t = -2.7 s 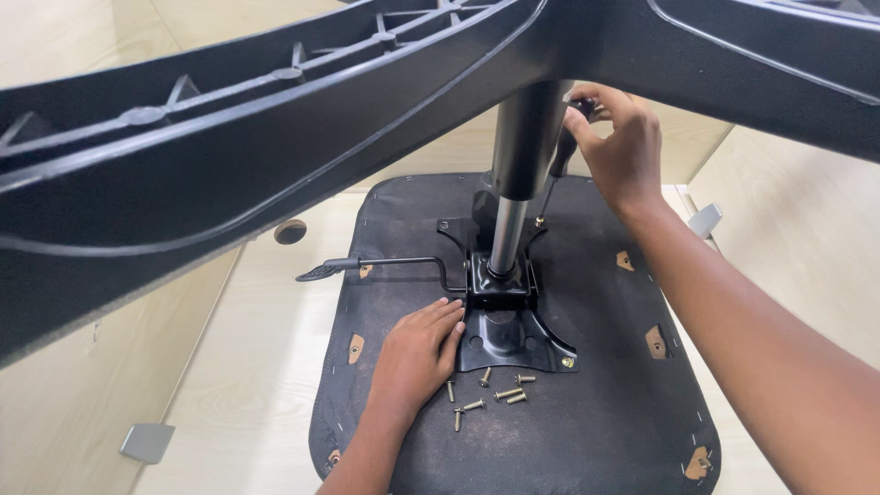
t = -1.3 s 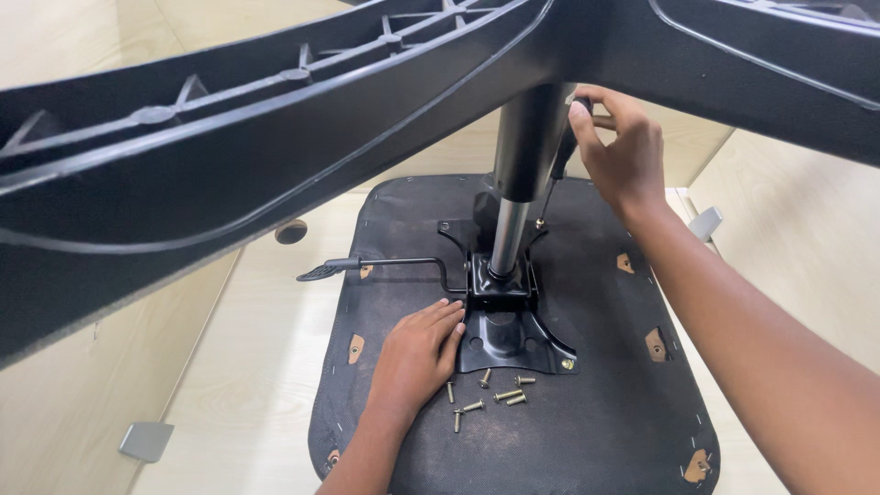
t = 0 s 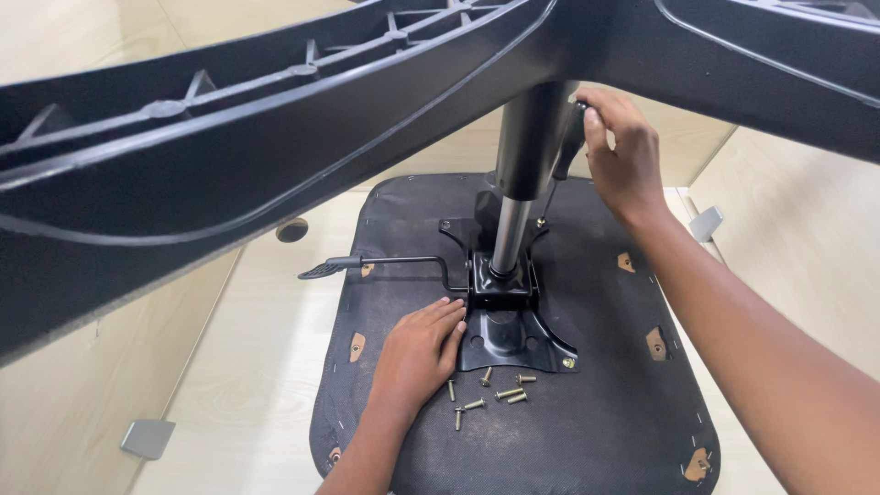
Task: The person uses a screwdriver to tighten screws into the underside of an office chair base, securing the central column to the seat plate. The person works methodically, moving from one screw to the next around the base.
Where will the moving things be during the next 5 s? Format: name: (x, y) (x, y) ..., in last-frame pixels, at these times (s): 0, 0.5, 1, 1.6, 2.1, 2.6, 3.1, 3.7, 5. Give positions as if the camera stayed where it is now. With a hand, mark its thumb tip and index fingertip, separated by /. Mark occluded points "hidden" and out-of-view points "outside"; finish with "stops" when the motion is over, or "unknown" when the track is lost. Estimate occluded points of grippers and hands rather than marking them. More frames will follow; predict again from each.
right hand: (592, 113)/(579, 94) (579, 113)/(581, 89) (576, 116)/(578, 89) (571, 118)/(573, 89) (571, 117)/(572, 85) (568, 119)/(569, 90) (566, 114)/(569, 98) (579, 115)/(580, 92) (580, 106)/(585, 93)

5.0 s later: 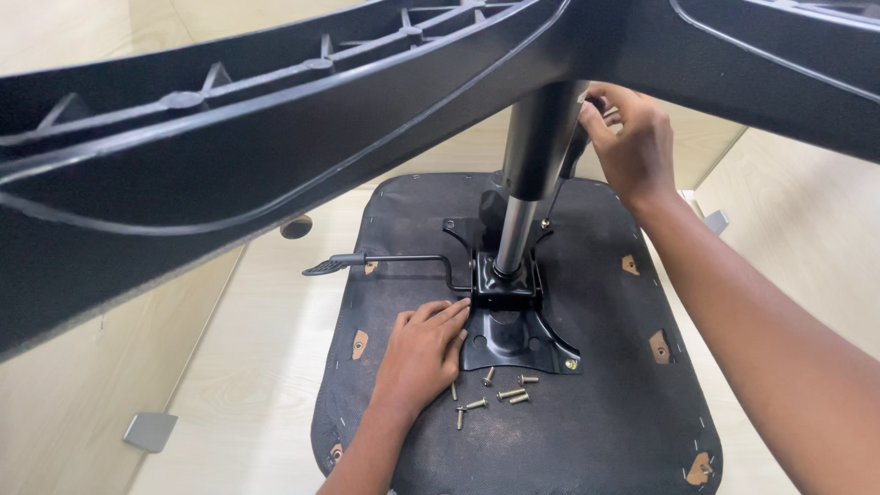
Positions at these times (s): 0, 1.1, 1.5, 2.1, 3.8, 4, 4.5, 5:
right hand: (588, 108)/(593, 95) (587, 111)/(585, 94) (578, 113)/(584, 100) (580, 118)/(589, 104) (589, 122)/(586, 102) (582, 125)/(589, 102) (586, 117)/(590, 102) (592, 115)/(585, 98)

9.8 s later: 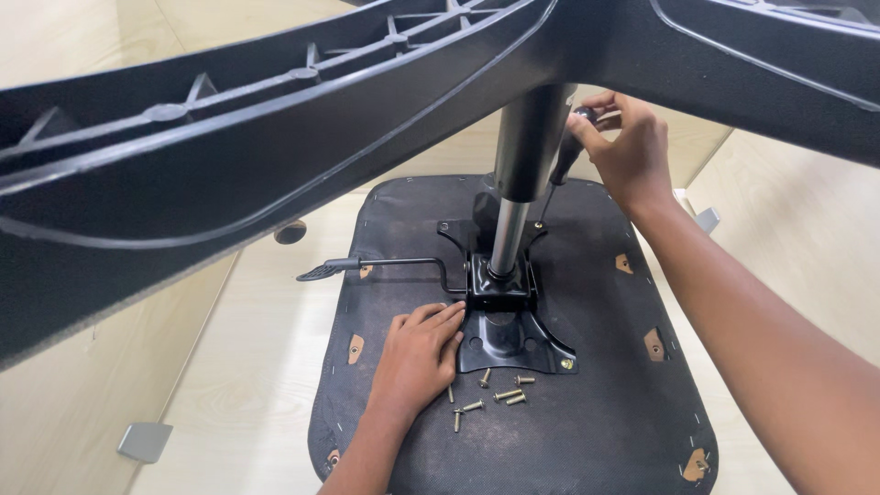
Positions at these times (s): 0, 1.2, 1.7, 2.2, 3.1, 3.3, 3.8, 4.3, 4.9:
right hand: (579, 120)/(584, 112) (576, 123)/(580, 100) (568, 123)/(573, 98) (580, 117)/(578, 93) (576, 115)/(577, 95) (576, 120)/(578, 104) (577, 118)/(579, 95) (584, 115)/(577, 94) (575, 118)/(588, 111)

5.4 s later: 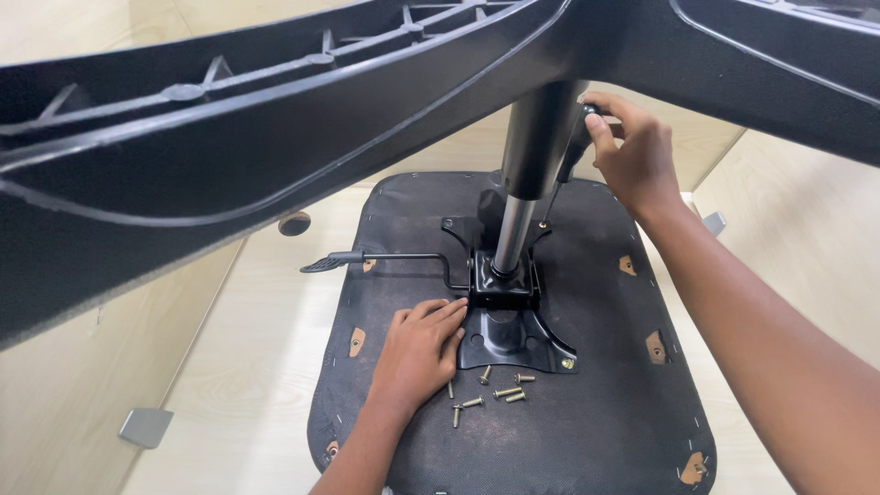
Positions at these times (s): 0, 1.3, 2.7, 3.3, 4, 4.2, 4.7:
black-handled screwdriver: (568, 165) (573, 165) (572, 169) (569, 166) (543, 422) stops
left hand: (461, 331)/(466, 306) (460, 331)/(466, 305) (459, 331)/(465, 306) (461, 333)/(465, 306) (464, 339)/(454, 291) (509, 406)/(529, 359) (524, 400)/(526, 384)
right hand: (589, 120)/(586, 99) (593, 115)/(586, 92) (586, 117)/(586, 98) (598, 128)/(588, 106) (536, 264)/(540, 249) stops

